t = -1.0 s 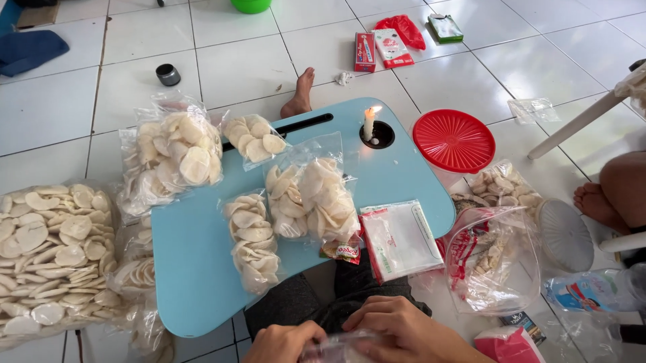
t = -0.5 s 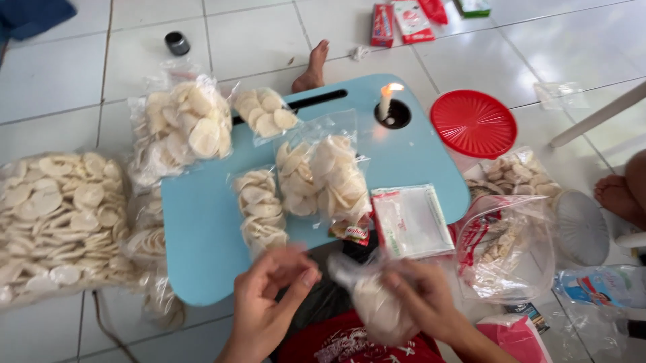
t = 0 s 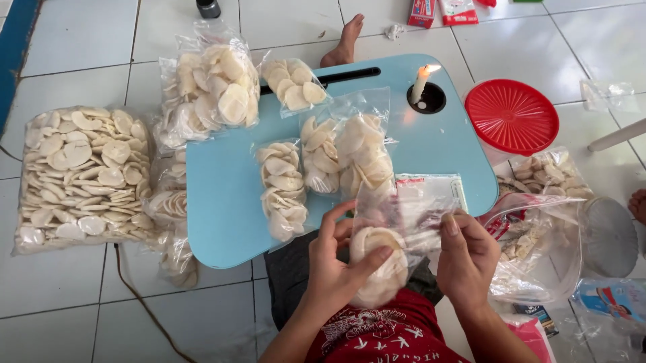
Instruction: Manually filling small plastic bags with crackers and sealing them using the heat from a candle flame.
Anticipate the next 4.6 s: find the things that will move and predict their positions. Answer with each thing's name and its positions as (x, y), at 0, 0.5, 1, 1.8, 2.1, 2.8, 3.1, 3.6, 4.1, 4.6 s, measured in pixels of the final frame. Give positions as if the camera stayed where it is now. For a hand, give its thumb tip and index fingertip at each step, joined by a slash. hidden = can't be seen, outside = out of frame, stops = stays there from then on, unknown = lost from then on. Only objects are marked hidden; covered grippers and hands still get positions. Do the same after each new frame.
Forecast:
small clear plastic bag of crackers: (380, 257) (382, 247) (375, 248) (368, 233) (375, 234) (357, 269) (347, 289) (354, 285) (355, 284) (365, 294)
left hand: (388, 255)/(357, 203) (386, 236)/(367, 219) (336, 215)/(347, 225) (356, 218)/(352, 218) (372, 227)/(344, 210) (342, 254)/(337, 257) (333, 270)/(321, 269) (321, 273)/(325, 274) (328, 275)/(324, 271) (353, 296)/(346, 267)
right hand: (449, 224)/(438, 227) (405, 220)/(407, 226) (426, 217)/(426, 240) (406, 229)/(417, 229) (406, 232)/(433, 239) (400, 275)/(410, 266) (406, 311)/(432, 303) (410, 297)/(433, 287) (387, 265)/(377, 260) (412, 262)/(404, 257)

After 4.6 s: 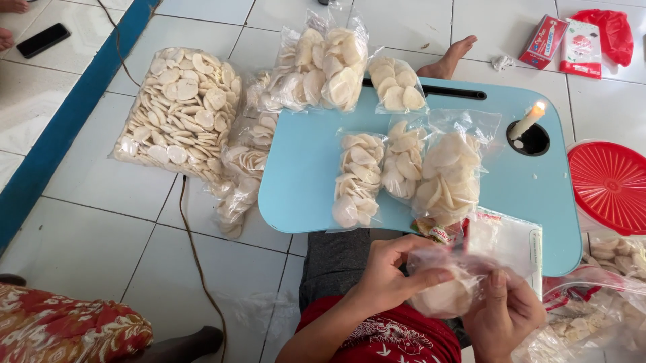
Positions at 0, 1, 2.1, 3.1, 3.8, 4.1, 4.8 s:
small clear plastic bag of crackers: (444, 287) (439, 299) (460, 272) (452, 267) (413, 258) (409, 261) (454, 249)
left hand: (446, 281)/(444, 252) (439, 253)/(438, 245) (478, 245)/(474, 239) (450, 242)/(448, 241) (413, 227)/(414, 228) (395, 219)/(397, 223) (427, 239)/(410, 218)
right hand: (497, 277)/(487, 270) (438, 281)/(437, 265) (485, 256)/(484, 252) (512, 261)/(505, 262) (467, 268)/(509, 244) (458, 283)/(449, 283) (495, 262)/(499, 253)

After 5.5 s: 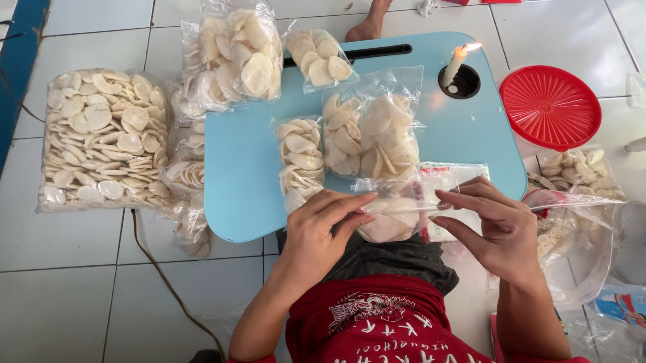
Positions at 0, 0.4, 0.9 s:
left hand: (368, 218)/(372, 193) (361, 205)/(373, 189) (375, 214)/(388, 204)
right hand: (436, 229)/(438, 197) (442, 201)/(427, 191) (428, 226)/(435, 177)

